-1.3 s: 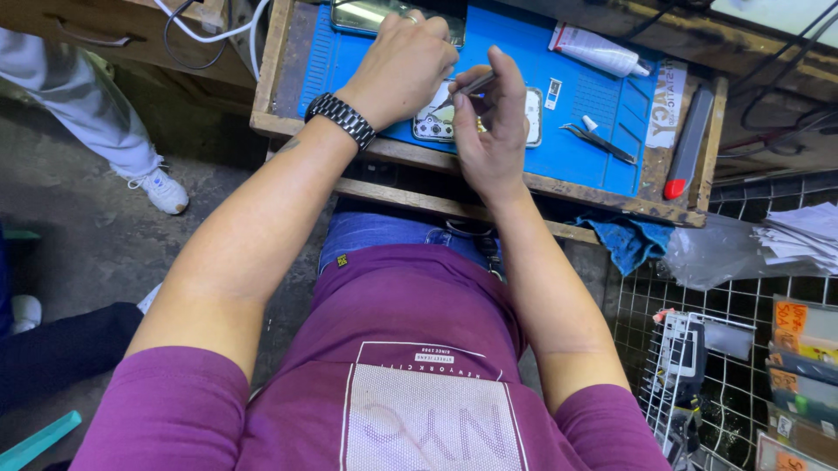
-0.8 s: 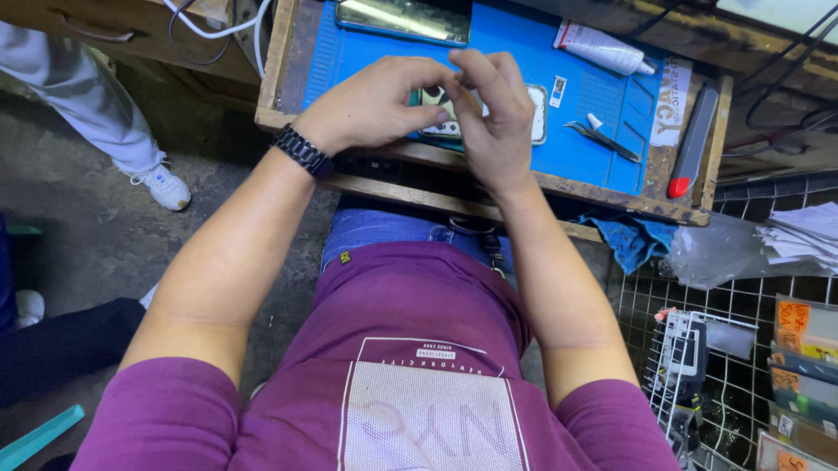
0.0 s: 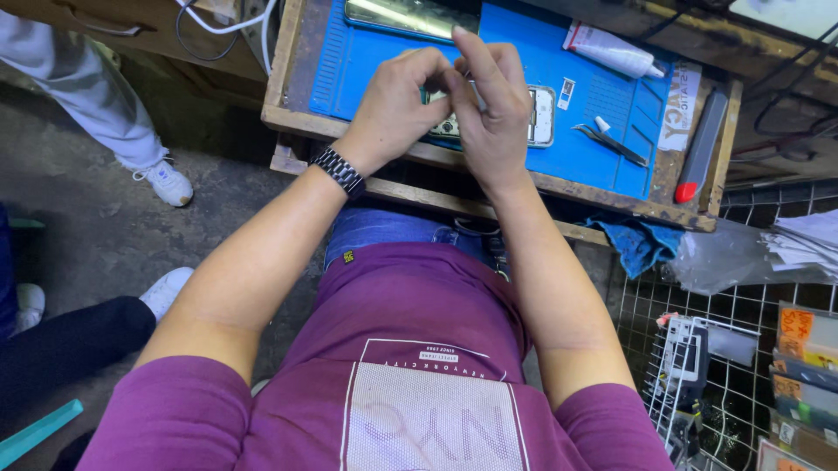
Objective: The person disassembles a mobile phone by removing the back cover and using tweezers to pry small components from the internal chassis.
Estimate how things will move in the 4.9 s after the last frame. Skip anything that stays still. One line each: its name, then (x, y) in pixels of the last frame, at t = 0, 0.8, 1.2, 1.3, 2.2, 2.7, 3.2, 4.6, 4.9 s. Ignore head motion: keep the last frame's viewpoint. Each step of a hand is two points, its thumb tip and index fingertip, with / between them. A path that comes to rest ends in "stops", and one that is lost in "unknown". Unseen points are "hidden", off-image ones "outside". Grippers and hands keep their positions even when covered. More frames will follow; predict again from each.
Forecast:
slim metal precision screwdriver: (463, 75) (482, 83) (475, 78) (467, 82) (491, 85) (486, 101) (471, 98) (471, 100) (462, 98)
left hand: (456, 95)/(449, 74) (358, 67)/(359, 60) (400, 78)/(398, 68) (417, 83)/(415, 71) (440, 110)/(433, 103) (410, 97)/(410, 95) (427, 106)/(428, 93) (429, 104)/(429, 93) (434, 119)/(434, 105)
right hand: (451, 76)/(458, 31) (467, 83)/(475, 47) (466, 83)/(477, 47) (466, 84)/(473, 47) (490, 91)/(534, 55) (480, 110)/(514, 69) (464, 107)/(467, 76) (464, 109)/(470, 70) (459, 104)/(464, 69)

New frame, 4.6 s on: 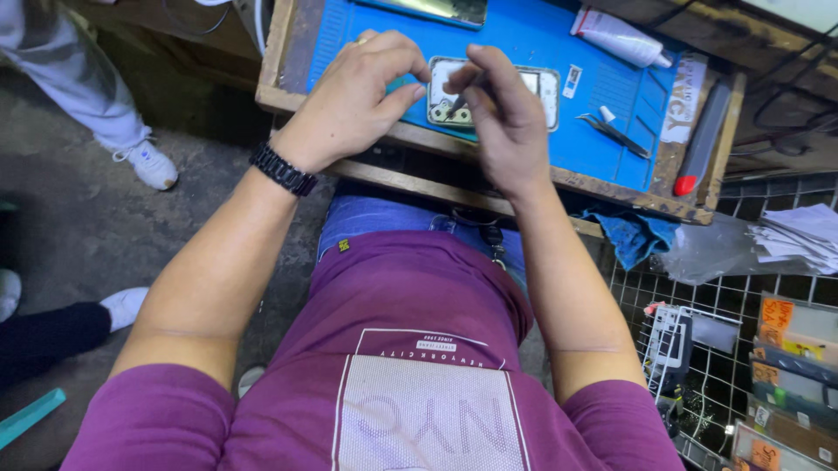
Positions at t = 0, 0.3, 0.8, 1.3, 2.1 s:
slim metal precision screwdriver: (467, 92) (457, 88) (463, 85) (465, 93) (487, 86)
left hand: (421, 93)/(422, 81) (427, 110)/(427, 95) (422, 106)/(423, 90) (421, 105)/(422, 91) (429, 114)/(432, 99)
right hand: (460, 100)/(467, 59) (454, 95)/(460, 57) (455, 95)/(465, 54) (460, 93)/(463, 56) (483, 99)/(524, 51)

